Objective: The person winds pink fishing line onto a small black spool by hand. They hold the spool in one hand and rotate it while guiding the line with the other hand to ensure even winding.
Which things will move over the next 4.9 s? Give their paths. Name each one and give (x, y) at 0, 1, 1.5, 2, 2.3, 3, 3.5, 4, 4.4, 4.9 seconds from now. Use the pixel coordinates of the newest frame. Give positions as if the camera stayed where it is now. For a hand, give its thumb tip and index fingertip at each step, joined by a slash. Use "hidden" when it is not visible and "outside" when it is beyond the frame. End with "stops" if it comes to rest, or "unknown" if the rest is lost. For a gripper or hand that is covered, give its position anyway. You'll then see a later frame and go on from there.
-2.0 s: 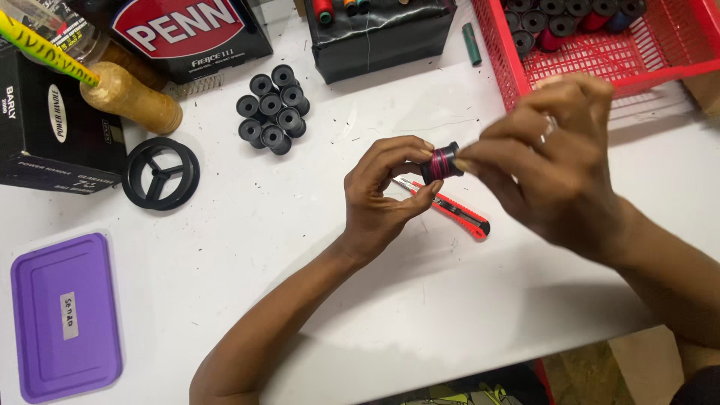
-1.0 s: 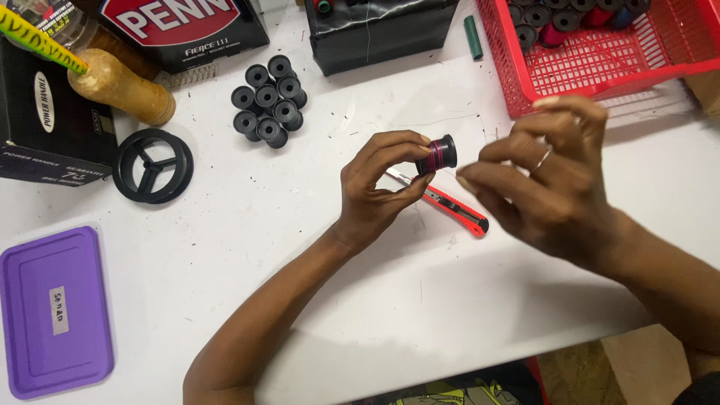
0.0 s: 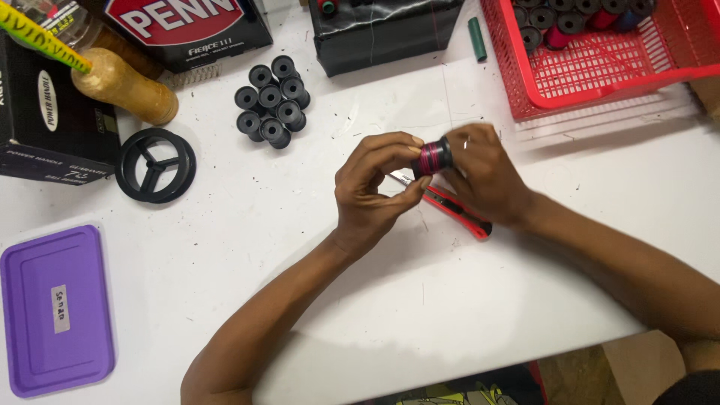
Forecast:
small black spool with pink line: (432, 158) (426, 166) (414, 158) (420, 159) (423, 164) (412, 154) (422, 161) (416, 159) (413, 151) (425, 165)
left hand: (432, 176)/(417, 150) (424, 178)/(415, 159) (416, 173)/(402, 150) (418, 170)/(407, 152) (421, 177)/(410, 156) (413, 167)/(400, 144) (419, 174)/(410, 154) (415, 172)/(402, 151) (412, 166)/(399, 143) (422, 178)/(412, 157)
right hand: (434, 162)/(437, 162) (429, 63)/(449, 67) (429, 161)/(433, 160) (453, 176)/(466, 177) (429, 89)/(441, 92) (436, 196)/(435, 195) (442, 92)/(457, 103) (431, 144)/(431, 141) (453, 205)/(453, 207) (433, 34)/(450, 51)

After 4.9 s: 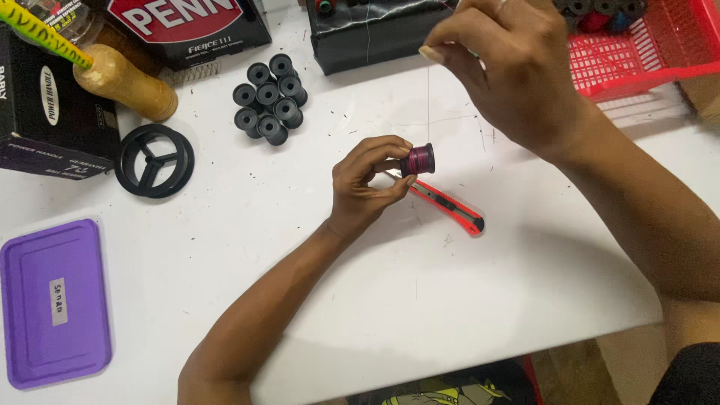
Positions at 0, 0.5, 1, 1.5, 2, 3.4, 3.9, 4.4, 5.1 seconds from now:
small black spool with pink line: (417, 161) (406, 152) (412, 154) (412, 156) (407, 150) (416, 158) (418, 165) (411, 156) (421, 165)
left hand: (415, 173)/(405, 152) (404, 167)/(393, 147) (409, 168)/(399, 147) (409, 171)/(396, 150) (407, 165)/(392, 142) (415, 174)/(402, 151) (417, 175)/(407, 157) (409, 169)/(396, 150) (417, 176)/(408, 157)
right hand: (424, 32)/(440, 48) (424, 144)/(432, 150) (455, 194)/(449, 191) (412, 81)/(425, 84) (434, 194)/(433, 196) (448, 207)/(447, 207) (413, 84)/(425, 88) (424, 181)/(430, 183) (419, 95)/(432, 99)

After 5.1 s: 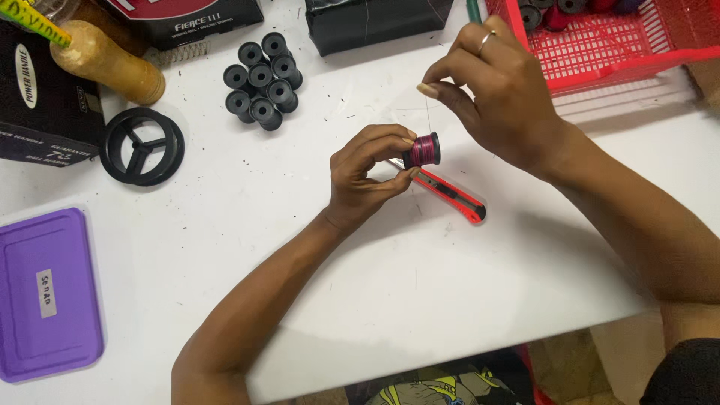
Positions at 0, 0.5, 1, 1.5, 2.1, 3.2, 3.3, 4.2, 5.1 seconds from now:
small black spool with pink line: (422, 151) (414, 143) (421, 151) (418, 149) (423, 151) (437, 162) (441, 166) (438, 169) (431, 156)
left hand: (418, 163)/(409, 143) (412, 156)/(400, 134) (418, 162)/(408, 144) (418, 159)/(409, 144) (420, 166)/(413, 145) (428, 172)/(423, 169) (430, 176)/(426, 172) (431, 184)/(434, 185) (415, 173)/(422, 172)
right hand: (421, 77)/(434, 81) (425, 179)/(432, 179) (432, 67)/(447, 74) (430, 142)/(419, 137) (442, 121)/(452, 123) (445, 139)/(462, 138) (434, 112)/(452, 112) (452, 166)/(462, 163) (455, 200)/(463, 198)

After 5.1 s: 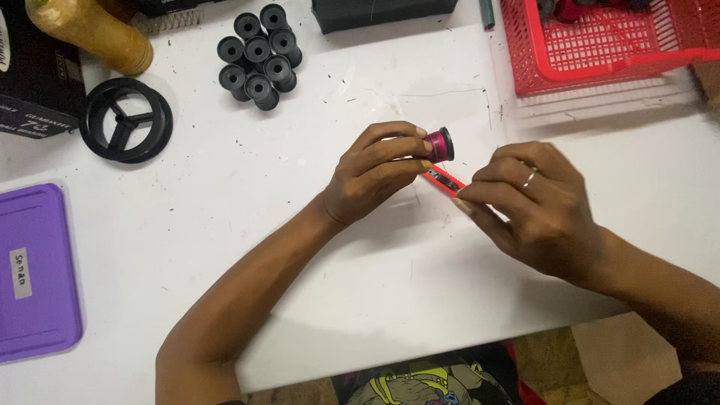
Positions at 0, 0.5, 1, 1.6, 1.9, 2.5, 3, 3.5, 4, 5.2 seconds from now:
small black spool with pink line: (436, 146) (441, 157) (429, 136) (437, 147) (421, 127) (429, 133) (420, 129) (420, 123) (437, 142) (443, 162)
left hand: (419, 164)/(427, 163) (422, 176)/(427, 173) (423, 149)/(424, 149) (429, 163)/(430, 155) (418, 144)/(413, 134) (421, 144)/(420, 130) (419, 146)/(410, 126) (417, 139)/(411, 119) (431, 159)/(430, 147) (437, 185)/(452, 185)
right hand: (459, 193)/(467, 191) (423, 88)/(440, 92) (442, 192)/(442, 190) (434, 45)/(442, 50) (425, 130)/(430, 131) (456, 109)/(469, 115) (421, 114)/(420, 106) (460, 169)/(459, 171) (430, 67)/(435, 63) (457, 143)/(454, 143)

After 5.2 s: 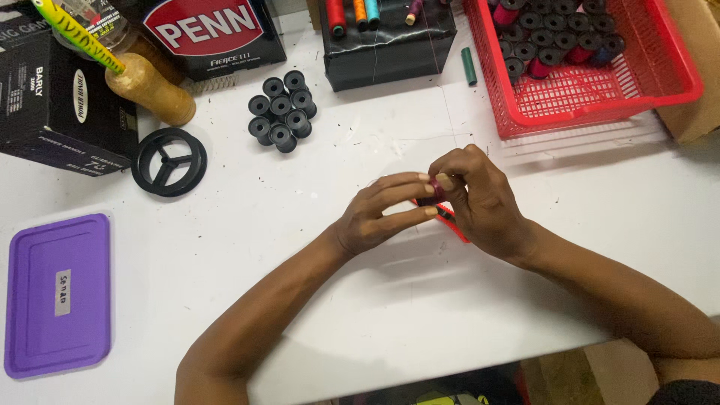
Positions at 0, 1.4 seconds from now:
left hand: (427, 211)/(438, 210) (422, 196)/(416, 173)
right hand: (442, 175)/(440, 176) (431, 207)/(426, 203)

